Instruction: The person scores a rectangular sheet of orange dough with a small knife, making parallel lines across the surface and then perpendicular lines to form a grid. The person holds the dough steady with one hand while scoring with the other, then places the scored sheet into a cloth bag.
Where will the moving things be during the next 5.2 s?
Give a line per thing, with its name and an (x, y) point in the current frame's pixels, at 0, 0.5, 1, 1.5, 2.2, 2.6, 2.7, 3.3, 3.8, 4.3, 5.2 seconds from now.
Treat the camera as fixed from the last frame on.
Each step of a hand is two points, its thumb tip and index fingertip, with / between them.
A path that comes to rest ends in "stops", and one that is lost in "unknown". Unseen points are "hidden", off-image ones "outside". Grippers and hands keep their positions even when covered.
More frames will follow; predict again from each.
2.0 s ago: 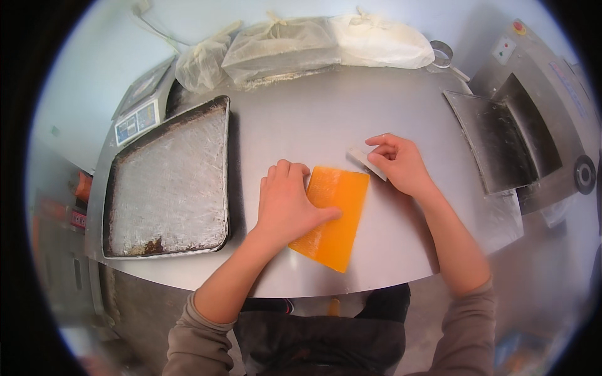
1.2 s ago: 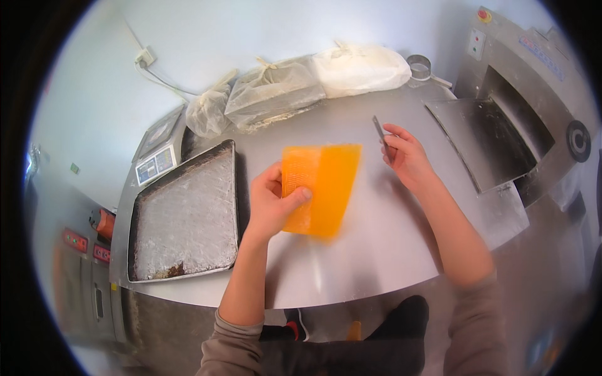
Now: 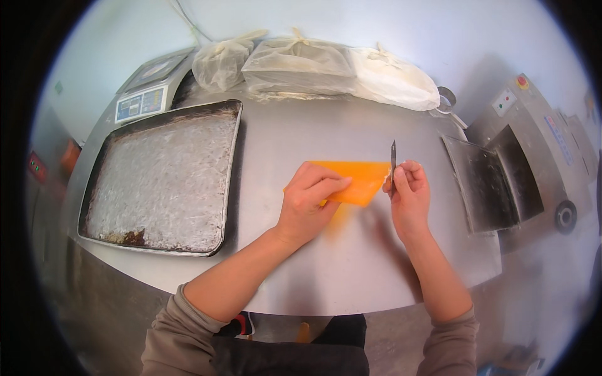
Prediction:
orange plastic dough scraper: (346, 181) (339, 170) (327, 175) (327, 177) (329, 181) (326, 177) (326, 171) (350, 187) (346, 180) (327, 172) (347, 226)
small metal blade: (393, 167) (402, 181) (372, 187) (382, 183) (379, 191) (376, 182) (383, 179) (408, 187) (398, 174) (398, 175) (377, 184)
left hand: (333, 192)/(347, 181) (322, 185)/(335, 171) (319, 190)/(332, 183) (318, 194)/(330, 189) (322, 196)/(333, 194) (317, 189)/(328, 184) (318, 183)/(326, 177) (339, 194)/(346, 177) (328, 194)/(352, 182) (318, 171)/(316, 161) (343, 191)/(351, 198)
right hand: (395, 168)/(399, 167) (403, 168)/(408, 166) (380, 189)/(390, 171) (388, 183)/(394, 167) (382, 191)/(386, 173) (385, 185)/(395, 166) (391, 182)/(405, 166) (407, 193)/(436, 185) (401, 180)/(420, 168) (401, 180)/(420, 167) (384, 190)/(386, 175)

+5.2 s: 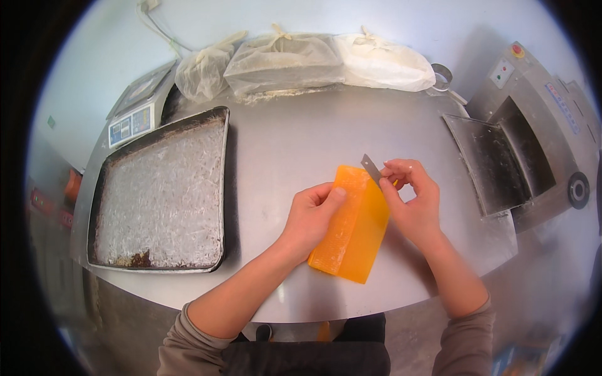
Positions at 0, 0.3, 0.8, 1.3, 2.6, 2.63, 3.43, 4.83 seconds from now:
orange plastic dough scraper: (352, 224) (359, 227) (360, 233) (359, 233) (348, 244) (348, 244) (339, 233) (334, 234)
small metal blade: (378, 176) (381, 179) (383, 184) (381, 183) (379, 184) (379, 184) (388, 179) (373, 199)
left hand: (343, 187)/(353, 193) (347, 190)/(358, 199) (352, 195)/(362, 203) (352, 197)/(362, 202) (354, 207)/(359, 213) (355, 207)/(359, 214) (338, 194)/(346, 201) (338, 200)/(345, 202)
right hand: (386, 181)/(386, 166) (387, 183)/(387, 168) (386, 185)/(383, 175) (386, 185)/(379, 180) (391, 182)/(384, 182) (391, 182)/(384, 182) (398, 180)/(393, 179) (386, 196)/(380, 198)

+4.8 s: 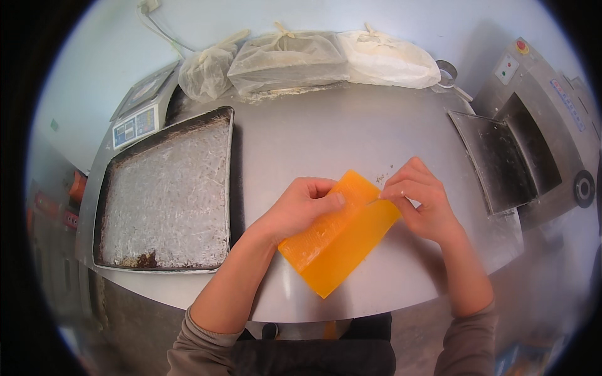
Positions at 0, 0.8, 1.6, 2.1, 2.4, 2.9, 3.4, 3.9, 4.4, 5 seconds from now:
orange plastic dough scraper: (340, 233) (363, 222) (362, 216) (348, 197) (346, 195) (351, 199) (349, 196) (355, 206) (358, 212) (357, 211)
small metal blade: (380, 197) (396, 184) (387, 190) (336, 226) (333, 233) (355, 218) (331, 241) (391, 178) stops
left hand: (345, 199)/(352, 201) (355, 198)/(368, 190) (343, 183)/(362, 179) (322, 171)/(343, 164) (320, 169)/(342, 167) (328, 171)/(352, 176) (326, 169)/(346, 174) (335, 173)/(350, 182) (340, 176)/(355, 184) (340, 176)/(354, 183)
right hand: (393, 194)/(387, 197) (391, 181)/(385, 173) (383, 188)/(377, 180) (350, 229)/(341, 225) (347, 237)/(340, 233) (356, 220)/(349, 215) (343, 244)/(338, 242) (391, 179)/(388, 176) stops

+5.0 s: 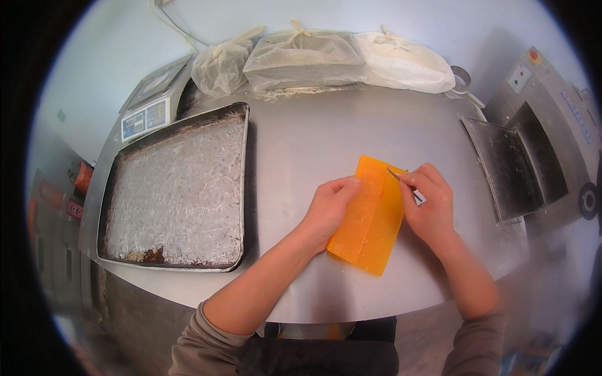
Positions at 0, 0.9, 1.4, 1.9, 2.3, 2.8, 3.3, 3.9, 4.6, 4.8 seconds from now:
orange plastic dough scraper: (371, 214) (368, 210) (363, 205) (353, 195) (344, 186) (361, 204) (365, 212) (337, 175) (313, 194) (323, 198)
small metal blade: (404, 183) (396, 194) (388, 205) (363, 219) (354, 233) (404, 185) (403, 185) (360, 239) (395, 203) (396, 201)
left hand: (356, 179)/(368, 186) (352, 175)/(363, 184) (345, 172)/(357, 182) (330, 163)/(345, 171) (318, 157)/(334, 166) (342, 167)/(352, 176) (352, 174)/(364, 183) (305, 151)/(320, 157) (320, 165)/(357, 165) (330, 169)/(373, 179)
right hand: (406, 182)/(403, 178) (397, 195)/(394, 189) (387, 205)/(385, 201) (376, 224)/(371, 222) (371, 235)/(364, 235) (405, 185)/(403, 183) (403, 187)/(401, 181) (373, 238)/(369, 237) (396, 204)/(399, 203) (397, 203)/(400, 200)

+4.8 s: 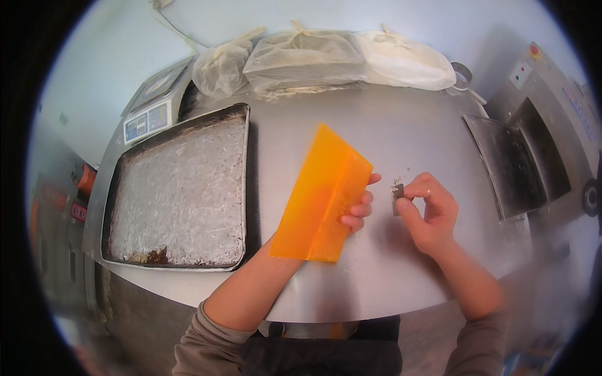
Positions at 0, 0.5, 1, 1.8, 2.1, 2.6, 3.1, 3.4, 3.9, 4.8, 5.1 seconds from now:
orange plastic dough scraper: (325, 197) (340, 213) (341, 214) (355, 232) (345, 229) (341, 221) (341, 220) (344, 221) (344, 219) (343, 213) (329, 201)
small metal blade: (398, 199) (396, 186) (391, 188) (387, 194) (389, 196) (391, 195) (390, 195) (390, 195) (375, 206) (343, 256) (333, 271)
left hand: (332, 168)/(375, 177) (354, 185)/(386, 191) (363, 188)/(387, 194) (368, 201)/(378, 207) (364, 193)/(374, 200) (310, 156)/(377, 189) (322, 158)/(375, 187) (334, 162)/(379, 181) (331, 158)/(382, 175) (325, 156)/(377, 164) (289, 145)/(357, 147)
right hand: (398, 201)/(401, 198) (400, 191)/(398, 187) (394, 194)/(392, 188) (391, 198)/(391, 192) (392, 196)/(391, 190) (391, 196)/(393, 193) (392, 196)/(393, 192) (390, 196)/(391, 192) (380, 210)/(381, 207) (376, 219)/(376, 218) (353, 264)/(344, 265)

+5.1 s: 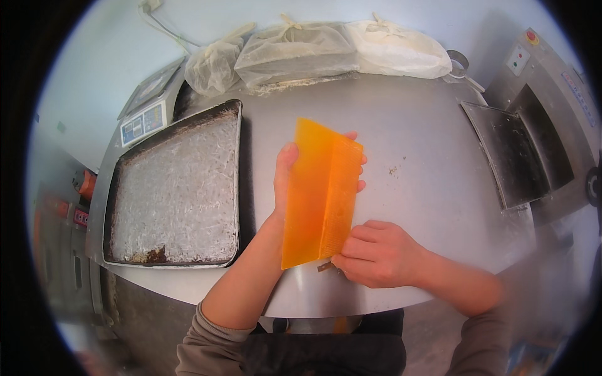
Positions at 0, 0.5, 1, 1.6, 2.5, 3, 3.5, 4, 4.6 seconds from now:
orange plastic dough scraper: (322, 194) (331, 202) (331, 202) (333, 205) (330, 205) (339, 217) (333, 209) (335, 211) (344, 219)
small metal blade: (328, 265) (388, 183) (400, 180) (399, 181) (403, 195) (401, 197) (405, 197) (407, 192) (398, 185)
left hand: (278, 138)/(350, 137) (294, 147)/(370, 154) (296, 148)/(371, 159) (306, 150)/(374, 162) (302, 148)/(368, 168) (325, 163)/(376, 192) (310, 153)/(369, 177) (320, 154)/(375, 176) (340, 163)/(379, 178)
right hand: (349, 258)/(340, 259) (391, 187)/(388, 182) (402, 184)/(398, 178) (403, 183)/(401, 181) (400, 190)/(396, 188) (399, 191)/(395, 192) (402, 192)/(400, 192) (405, 188)/(400, 186) (403, 190)/(393, 179)

